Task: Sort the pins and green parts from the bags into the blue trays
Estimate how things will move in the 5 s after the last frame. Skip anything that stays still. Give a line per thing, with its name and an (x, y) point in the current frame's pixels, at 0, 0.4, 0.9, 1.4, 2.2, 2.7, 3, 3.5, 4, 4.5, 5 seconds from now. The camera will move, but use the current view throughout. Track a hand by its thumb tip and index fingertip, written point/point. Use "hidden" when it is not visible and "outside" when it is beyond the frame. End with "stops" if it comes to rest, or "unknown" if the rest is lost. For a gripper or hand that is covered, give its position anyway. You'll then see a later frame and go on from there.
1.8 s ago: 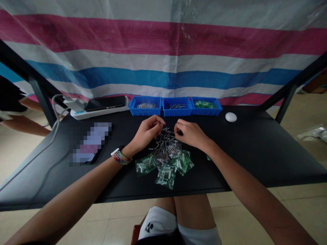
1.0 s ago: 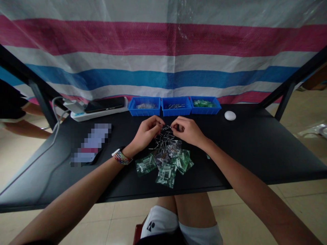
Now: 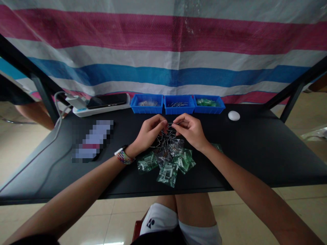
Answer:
thin metal pin: (170, 124) (171, 121) (169, 122) (171, 121) (182, 106) hidden hidden hidden hidden hidden hidden
thin metal pin: hidden hidden hidden hidden hidden hidden (169, 130) (172, 125) (170, 124) (172, 123) (170, 121)
right hand: (170, 125)/(175, 124) (177, 118)/(177, 124) (174, 123)/(176, 123) (174, 122)/(176, 123) (184, 107)/(185, 109) (176, 130)/(175, 130) (173, 132)/(171, 132) (176, 127)/(173, 125) (172, 124)/(173, 123) (173, 119)/(177, 126) (174, 122)/(176, 121)

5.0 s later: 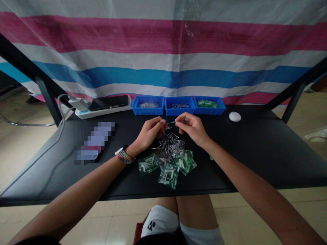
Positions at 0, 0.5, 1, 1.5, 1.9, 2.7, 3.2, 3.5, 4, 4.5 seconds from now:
thin metal pin: hidden hidden hidden hidden (170, 129) (169, 125) (172, 122) stops
left hand: (167, 121)/(166, 129) (171, 124)/(167, 125) (170, 125)/(166, 122) (166, 125)/(166, 123) (165, 124)/(165, 122) (165, 122)/(163, 131) (169, 124)/(165, 125) (170, 125)/(165, 125) (166, 121)/(163, 129) (170, 124)/(165, 126)
right hand: (175, 123)/(177, 122) (177, 120)/(178, 120) (176, 120)/(180, 120) (184, 116)/(181, 116) (173, 129)/(171, 130) (174, 126)/(175, 126) (175, 119)/(177, 122) (173, 120)/(176, 126) (173, 123)/(176, 122) (174, 122)/(176, 119)

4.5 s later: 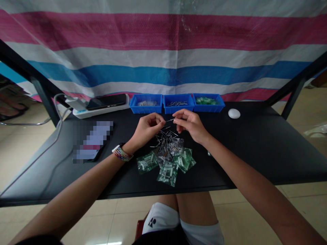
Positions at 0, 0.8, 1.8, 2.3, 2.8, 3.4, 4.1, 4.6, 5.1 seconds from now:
left hand: (168, 122)/(164, 124) (161, 120)/(162, 118) (163, 122)/(162, 126) (168, 125)/(164, 127) (167, 123)/(162, 125) (167, 122)/(163, 128) (167, 123)/(164, 124) (168, 136)/(169, 134) (167, 135)/(169, 134)
right hand: (172, 121)/(174, 117) (190, 105)/(188, 103) (173, 127)/(176, 128) (174, 123)/(176, 121) (171, 123)/(175, 125) (172, 123)/(176, 122) (173, 123)/(177, 123) (189, 107)/(186, 108) (182, 115)/(178, 118)

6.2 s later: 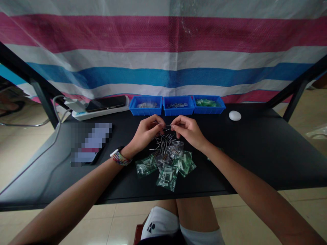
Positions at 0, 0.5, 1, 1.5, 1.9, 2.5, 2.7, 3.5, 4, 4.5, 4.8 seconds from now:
thin metal pin: hidden hidden hidden hidden hidden hidden hidden (168, 132) (169, 128) (169, 125) (171, 123)
left hand: (166, 124)/(164, 127) (167, 125)/(163, 131) (167, 126)/(163, 127) (164, 123)/(163, 129) (167, 123)/(163, 128) (169, 126)/(165, 126) (166, 125)/(163, 126) (164, 136)/(167, 135) (168, 129)/(167, 126) (167, 124)/(164, 132) (168, 125)/(164, 128)
right hand: (170, 126)/(172, 127) (172, 126)/(174, 125) (173, 122)/(174, 126) (172, 124)/(175, 125) (173, 124)/(175, 123) (174, 123)/(177, 124) (175, 123)/(178, 123) (176, 121)/(175, 122) (169, 128)/(171, 131) (173, 125)/(173, 124) (176, 120)/(176, 121)

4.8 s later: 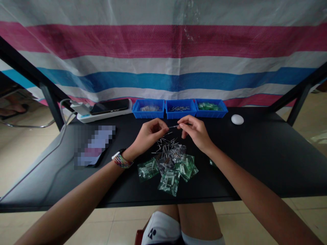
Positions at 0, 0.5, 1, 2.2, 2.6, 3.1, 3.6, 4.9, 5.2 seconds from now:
thin metal pin: hidden hidden hidden (168, 134) (170, 134) (171, 131) (172, 129) stops
left hand: (171, 129)/(167, 131) (169, 129)/(165, 128) (169, 128)/(165, 133) (166, 136)/(168, 135) (166, 136)/(167, 137) (168, 132)/(168, 133) (169, 127)/(165, 136) (165, 123)/(166, 133) (168, 128)/(165, 132)
right hand: (178, 124)/(179, 125) (175, 127)/(178, 128) (175, 128)/(178, 128) (194, 114)/(191, 111) (176, 132)/(174, 132) (173, 132)/(175, 131) (174, 131)/(177, 126) (174, 127)/(176, 127) (175, 127)/(176, 125)

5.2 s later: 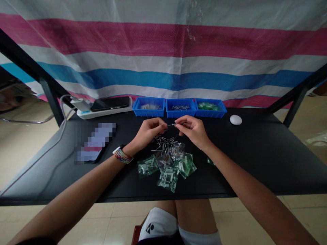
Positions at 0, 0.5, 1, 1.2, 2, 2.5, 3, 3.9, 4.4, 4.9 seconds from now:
thin metal pin: (171, 125) (172, 125) (184, 106) hidden hidden hidden hidden hidden hidden hidden
thin metal pin: hidden hidden hidden (163, 131) (170, 124) (167, 124) (172, 127) stops
left hand: (168, 126)/(165, 130) (171, 127)/(166, 128) (162, 124)/(163, 124) (159, 130)/(161, 129) (166, 128)/(164, 128) (170, 130)/(172, 122) (171, 130)/(164, 129) (169, 125)/(165, 134) (172, 129)/(166, 129) (166, 122)/(164, 132)
right hand: (175, 125)/(176, 123) (175, 126)/(178, 125) (188, 108)/(188, 106) (191, 113)/(187, 110) (179, 125)/(176, 126) (174, 133)/(167, 129) (174, 128)/(173, 127) (173, 129)/(174, 130) (174, 125)/(175, 132) (174, 127)/(175, 127)

